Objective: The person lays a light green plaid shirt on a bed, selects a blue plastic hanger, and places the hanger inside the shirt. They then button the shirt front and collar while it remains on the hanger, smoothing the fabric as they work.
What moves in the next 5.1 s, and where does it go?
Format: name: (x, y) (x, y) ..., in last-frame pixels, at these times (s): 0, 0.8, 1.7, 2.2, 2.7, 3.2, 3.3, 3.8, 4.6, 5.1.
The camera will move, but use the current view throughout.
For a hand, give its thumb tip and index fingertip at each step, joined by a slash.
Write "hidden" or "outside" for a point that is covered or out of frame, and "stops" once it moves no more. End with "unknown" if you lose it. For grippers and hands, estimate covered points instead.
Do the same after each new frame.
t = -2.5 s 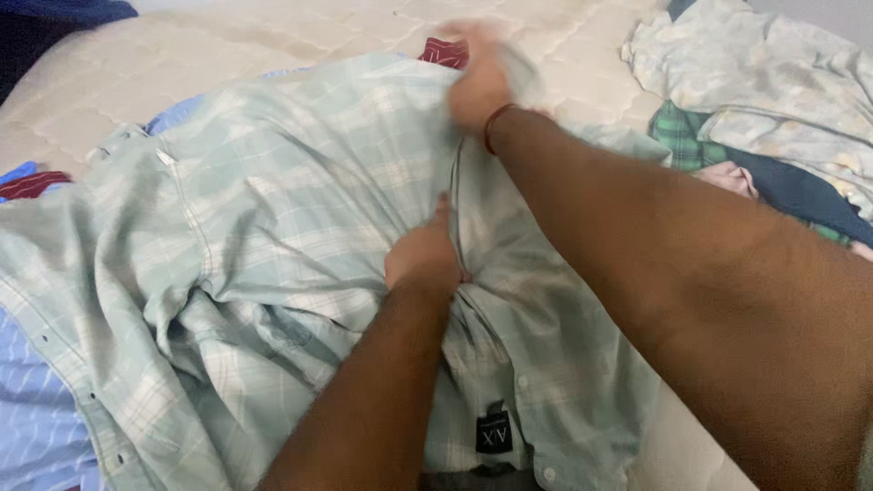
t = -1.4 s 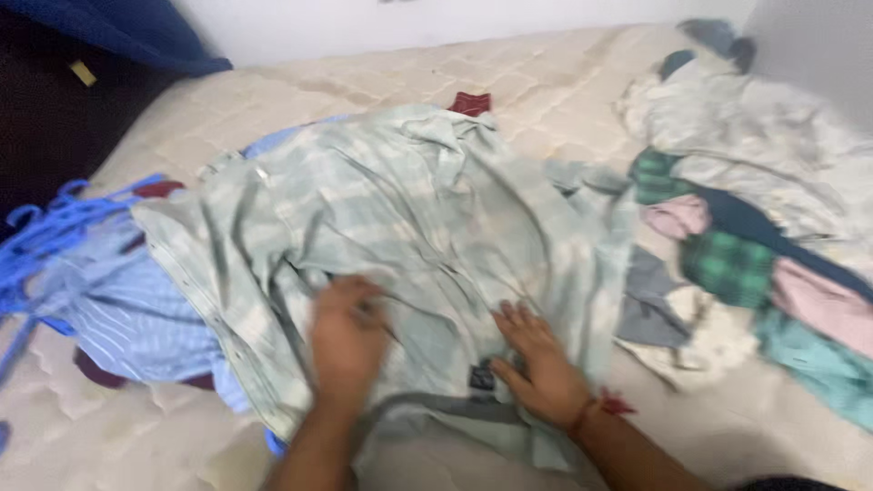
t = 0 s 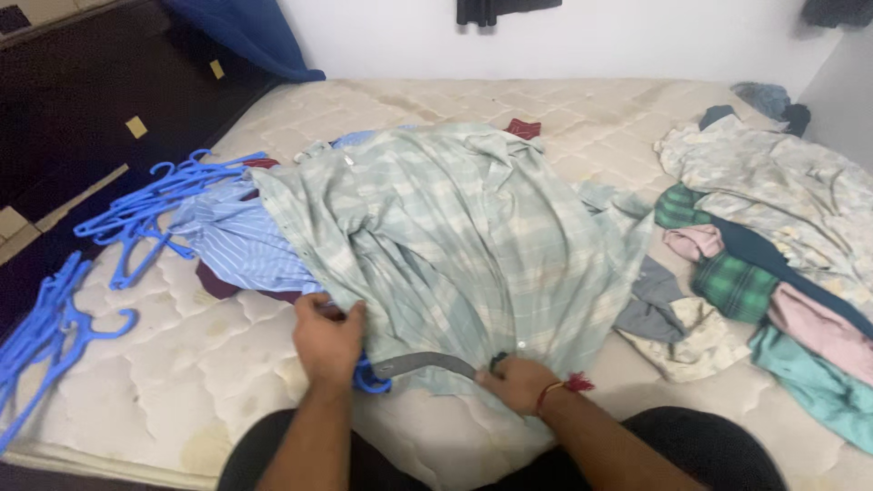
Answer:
light green plaid shirt: (457, 245) (446, 249) (437, 244) (433, 226) (413, 203) (413, 250) (411, 254) (404, 253) (428, 234) (454, 236)
left hand: (361, 303)/(324, 298) (363, 273)/(347, 255) (331, 300)/(323, 271) (315, 261)/(271, 251) (314, 236)/(283, 227) (317, 229)/(286, 217) (313, 231)/(286, 210) (323, 220)/(298, 193) (381, 229)/(355, 202) (407, 265)/(390, 229)
right hand: (477, 379)/(504, 390) (407, 367)/(407, 351) (382, 309)/(397, 279) (372, 312)/(386, 301) (290, 219)/(290, 221) (295, 195)/(278, 192) (292, 184)/(282, 184) (275, 175)/(264, 175) (369, 111)/(363, 84) (409, 183)/(419, 162)

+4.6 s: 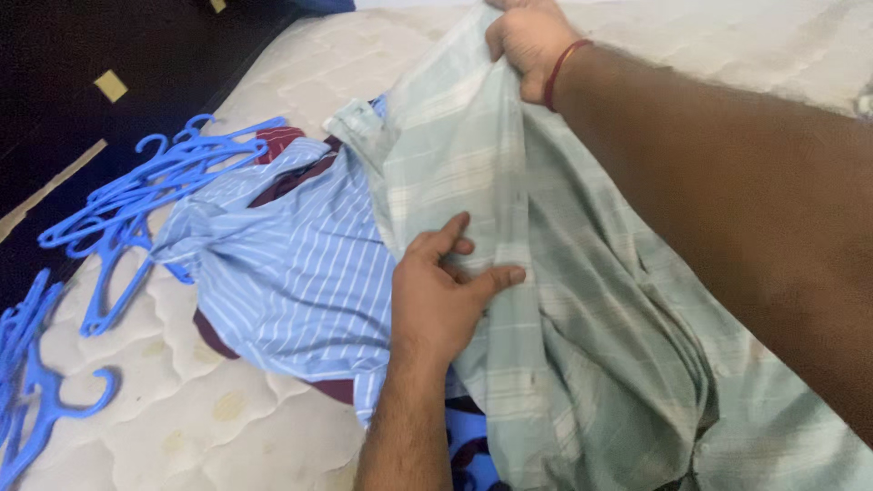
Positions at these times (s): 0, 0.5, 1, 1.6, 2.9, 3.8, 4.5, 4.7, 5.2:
light green plaid shirt: (573, 273) (587, 279) (574, 272) (570, 282) (571, 196) stops
blue plastic hanger: (130, 262) (130, 262) (130, 262) (130, 262) (130, 262) (130, 262) (130, 262) (130, 262) (130, 233)
left hand: (518, 284)/(462, 221) (546, 335)/(511, 261) (576, 418)/(542, 418) outside (219, 475)/(186, 447) (38, 382)/(49, 344) (60, 326)/(19, 293) (149, 261)/(74, 214) (158, 254)/(166, 241)
right hand: (488, 51)/outside (532, 175)/(546, 139) (712, 439)/(729, 426) outside (533, 480)/(534, 408) (322, 302)/(303, 248) (275, 348)/(265, 296) stops

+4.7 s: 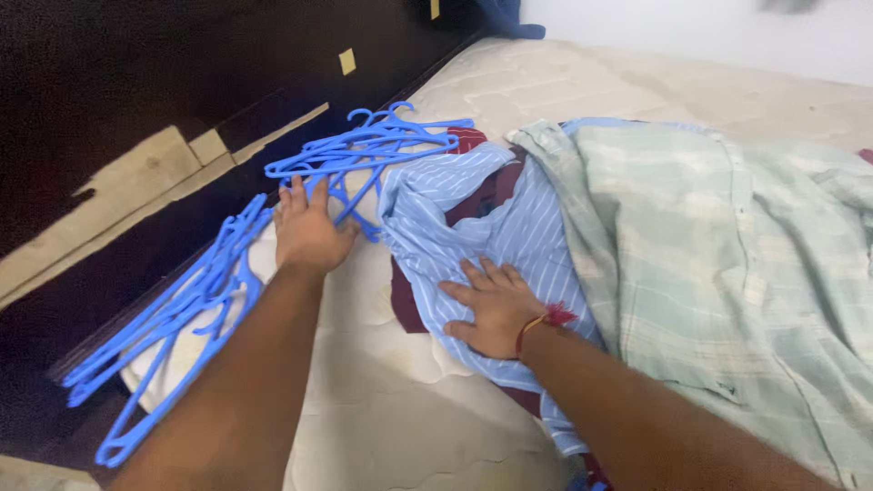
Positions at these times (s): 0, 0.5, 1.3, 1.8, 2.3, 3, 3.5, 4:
light green plaid shirt: (730, 266) (730, 266) (730, 266) (730, 266) (730, 266) (704, 333) (714, 353) (732, 331)
blue plastic hanger: (348, 199) (341, 202) (296, 179) (564, 229) outside outside outside outside
left hand: (357, 229)/(321, 178) (353, 224)/(357, 215) (350, 142)/(334, 130) (595, 294)/(635, 269) outside outside outside outside
right hand: (450, 330)/(444, 282) (447, 334)/(441, 283) (460, 296)/(467, 268) (635, 225)/(570, 247) outside outside outside outside

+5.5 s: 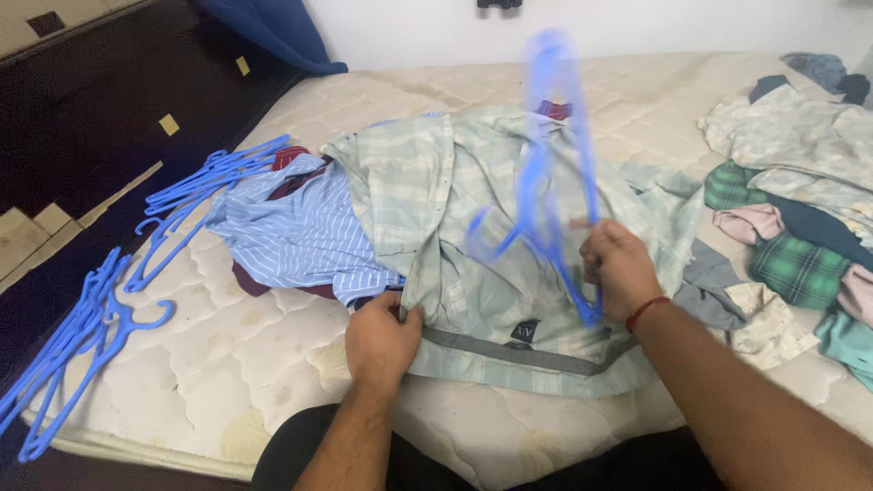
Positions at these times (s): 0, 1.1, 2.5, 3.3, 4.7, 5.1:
blue plastic hanger: (552, 198) (478, 269) (536, 313) (548, 300) (560, 333) (530, 317)
left hand: (420, 310)/(406, 306) (429, 308)/(424, 296) (451, 315)/(435, 292) (506, 342)/(503, 322) (494, 356)/(516, 345) (513, 358)/(531, 329)
right hand: (587, 233)/(569, 230) (439, 273)/(464, 260) (565, 302)/(564, 300) (639, 334)/(648, 327) (666, 329)/(676, 297) (582, 370)/(591, 312)

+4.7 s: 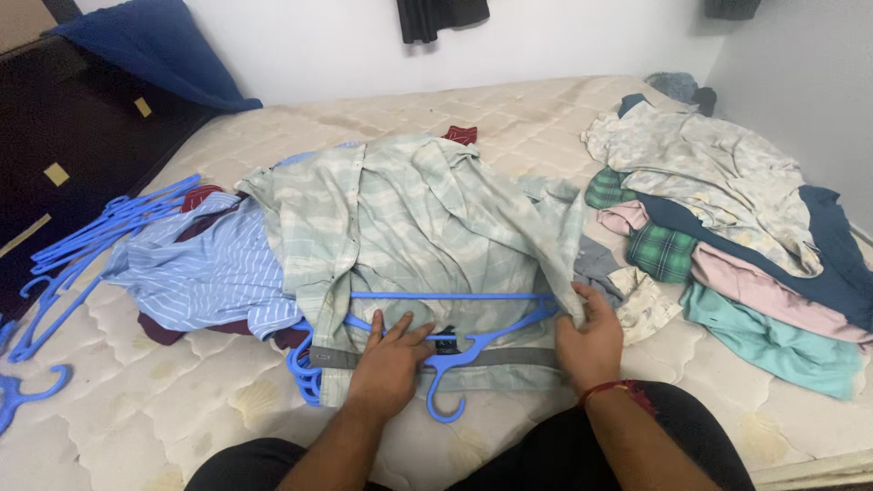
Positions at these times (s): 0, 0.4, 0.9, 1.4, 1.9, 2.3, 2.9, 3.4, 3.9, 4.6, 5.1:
light green plaid shirt: (416, 245) (409, 252) (422, 254) (414, 251) (415, 243) (411, 247) (425, 267) (425, 259) (412, 260) (413, 270) (419, 265)
blue plastic hanger: (457, 331) (429, 321) (439, 327) (439, 327) (439, 327) (439, 327) (439, 327) (443, 362) (423, 352) (464, 371) (464, 371)
left hand: (412, 364)/(433, 351) (430, 363)/(445, 334) (361, 343)/(347, 296) (354, 308)/(328, 287) (440, 327)/(409, 283) (423, 330)/(407, 310) (418, 353)/(380, 322) (384, 380)/(384, 366) (390, 382)/(381, 387) (407, 372)/(392, 358) (396, 345)/(379, 333)
right hand: (556, 318)/(562, 288) (492, 365)/(497, 312) (493, 347)/(494, 310) (523, 330)/(542, 295) (521, 323)/(536, 308) (504, 334)/(507, 317) (540, 366)/(557, 356) (453, 376)/(455, 339) (455, 379)/(428, 338) (518, 340)/(538, 300) (536, 372)/(560, 379)

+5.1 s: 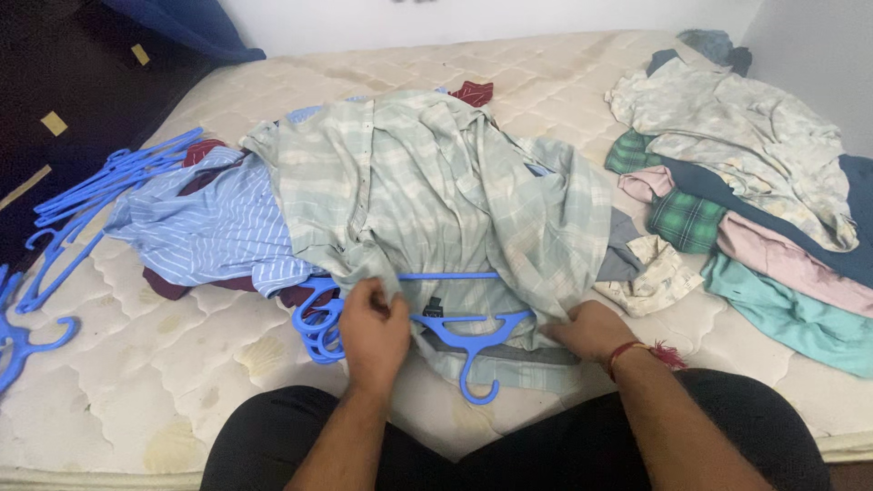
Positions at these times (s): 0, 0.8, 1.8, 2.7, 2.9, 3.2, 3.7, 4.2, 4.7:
light green plaid shirt: (430, 218) (433, 212) (443, 201) (443, 220) (436, 224) (436, 215) (440, 217) (442, 214) (429, 215)
left hand: (404, 297)/(388, 285) (407, 339)/(405, 303) (456, 277)/(467, 259) (445, 355)/(447, 339) (478, 358)/(453, 337) (462, 359)/(444, 331) (475, 338)/(435, 314) (449, 315)/(442, 320) (429, 347)/(435, 333)
right hand: (545, 330)/(569, 338) (537, 301)/(527, 289) (494, 282)/(492, 251) (508, 345)/(509, 343) (505, 333)/(506, 333) (515, 315)/(501, 303) (515, 300)/(515, 299) (490, 320)/(503, 291) (485, 350)/(479, 318)

